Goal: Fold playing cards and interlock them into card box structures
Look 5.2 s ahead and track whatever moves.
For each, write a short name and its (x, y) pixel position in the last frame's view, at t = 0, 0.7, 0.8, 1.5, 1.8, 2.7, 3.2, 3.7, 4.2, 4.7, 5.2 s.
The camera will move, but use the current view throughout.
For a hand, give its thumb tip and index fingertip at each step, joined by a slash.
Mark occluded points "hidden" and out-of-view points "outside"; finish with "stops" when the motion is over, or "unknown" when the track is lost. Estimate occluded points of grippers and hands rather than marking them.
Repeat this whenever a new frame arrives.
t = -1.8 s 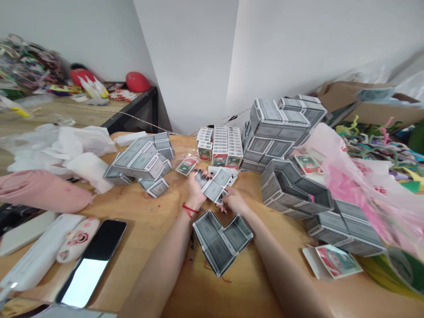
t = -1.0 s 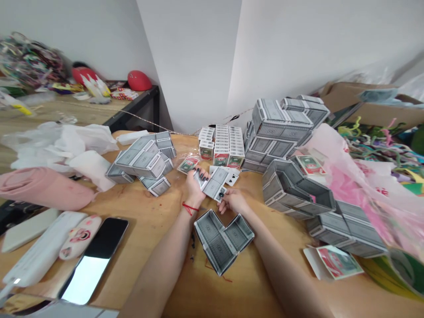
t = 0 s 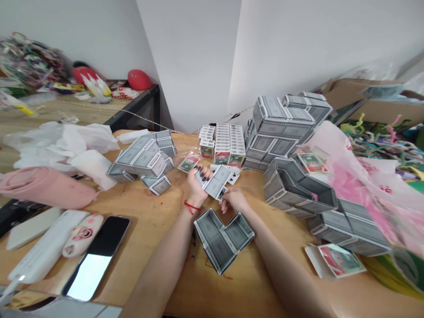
L-shaped panel of interlocked cards: (216, 182) (216, 180) (215, 177) (223, 171) (227, 171) (225, 181) (229, 184) stops
black-suit playing card: (223, 193) (229, 182) (229, 179) hidden hidden hidden hidden hidden hidden hidden hidden
left hand: (199, 168)/(199, 171) (194, 164)/(202, 165) (191, 162)/(202, 161) (214, 172)/(212, 167) (217, 176)/(215, 168) (218, 172)/(218, 169) (220, 178)/(222, 174) (217, 178)/(221, 175) (227, 184)/(227, 182) (224, 180)/(226, 179) (224, 176)/(226, 178)
right hand: (220, 198)/(221, 198) (220, 192)/(223, 196) (222, 189)/(223, 195) (246, 175)/(238, 171) (237, 181)/(237, 178) (227, 185)/(224, 184) stops

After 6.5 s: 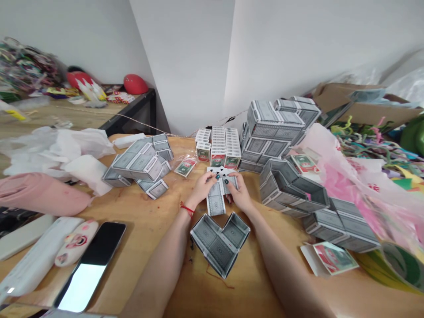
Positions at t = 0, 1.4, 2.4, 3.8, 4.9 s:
L-shaped panel of interlocked cards: (218, 192) (203, 181) stops
black-suit playing card: (216, 172) (232, 173) (233, 173) (233, 175) (229, 179)
left hand: (217, 179)/(217, 181) (202, 172)/(197, 167) (203, 174)/(200, 167) (204, 174)/(201, 168) (208, 178)/(204, 170)
right hand: (228, 182)/(229, 176) (240, 176)/(242, 174) (241, 175)/(241, 176) (240, 176)/(241, 176) (234, 179)/(235, 178)

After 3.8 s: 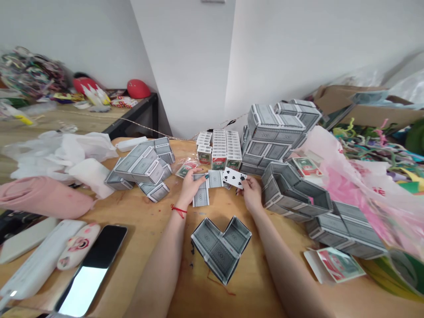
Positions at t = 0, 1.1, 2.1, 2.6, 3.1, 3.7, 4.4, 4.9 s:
L-shaped panel of interlocked cards: (204, 185) (205, 187) (208, 189) (210, 188) (211, 189) (212, 189) stops
black-suit playing card: (235, 178) (230, 183) (233, 185) stops
left hand: (205, 177)/(202, 171) (209, 181)/(205, 172) (210, 186)/(209, 175) (215, 186)/(209, 175) (216, 187)/(210, 175) stops
right hand: (241, 179)/(242, 179) (235, 182)/(236, 181) (233, 183)/(235, 184) (232, 183)/(234, 184) (231, 183)/(234, 184) (230, 183)/(231, 182) (227, 187)/(231, 184) (227, 187)/(231, 184)

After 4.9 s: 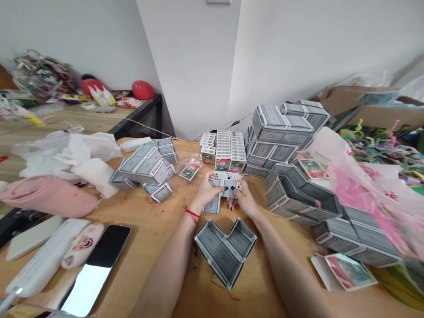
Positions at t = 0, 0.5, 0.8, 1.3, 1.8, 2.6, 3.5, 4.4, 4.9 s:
L-shaped panel of interlocked cards: (218, 192) (220, 187) (227, 196) (228, 198) (229, 199) (230, 202) (232, 202) (241, 186) (230, 186)
black-suit playing card: (238, 188) (236, 176) hidden hidden hidden hidden hidden hidden hidden
left hand: (223, 189)/(216, 177) (214, 179)/(213, 177) (221, 188)/(215, 188) (224, 190)/(222, 181) (220, 185)/(224, 180) (221, 185)/(224, 182) (225, 184)/(229, 184) (221, 180)/(220, 185) (213, 177)/(214, 183)
right hand: (232, 188)/(235, 185) (235, 185)/(237, 184) (236, 185)/(234, 182) (235, 186)/(233, 187) (233, 188)/(231, 181) (232, 187)/(233, 185) (235, 188)/(236, 186) (241, 183)/(231, 183) (231, 189)/(227, 189)

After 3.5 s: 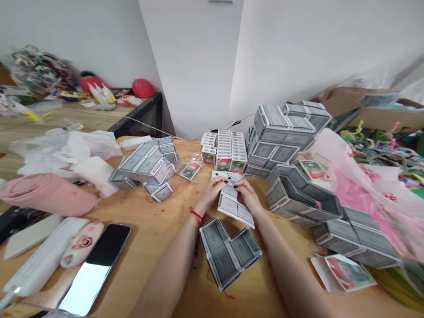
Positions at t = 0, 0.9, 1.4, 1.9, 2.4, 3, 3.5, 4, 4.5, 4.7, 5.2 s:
L-shaped panel of interlocked cards: (233, 202) (242, 186) (231, 186) (231, 188) (234, 192) (238, 179) (227, 189) (209, 179) (208, 179) (208, 179) (213, 182)
left hand: (226, 185)/(229, 184) (222, 180)/(221, 185) (214, 176)/(215, 182) (215, 176)/(215, 189) (219, 178)/(215, 193) (214, 175)/(221, 183) (226, 187)/(226, 179) (193, 171)/(204, 167) (194, 170)/(208, 168) (192, 168)/(208, 167) (202, 172)/(213, 170)
right hand: (236, 188)/(237, 187) (241, 183)/(232, 183) (231, 189)/(227, 189) (231, 190)/(229, 188) (231, 190)/(233, 186) (245, 185)/(246, 177) (230, 200)/(224, 186) (230, 190)/(230, 173) (228, 190)/(227, 181) (228, 189)/(230, 178) (241, 185)/(246, 175)

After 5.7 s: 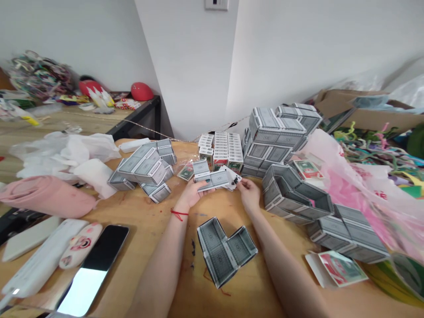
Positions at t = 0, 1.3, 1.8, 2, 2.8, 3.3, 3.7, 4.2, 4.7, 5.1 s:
right hand: (237, 182)/(238, 181) (247, 179)/(245, 180) (246, 178)/(244, 180) (244, 179)/(243, 180) (243, 180)/(242, 182) (239, 182)/(240, 185) (237, 184)/(239, 186) (236, 183)/(237, 185) stops

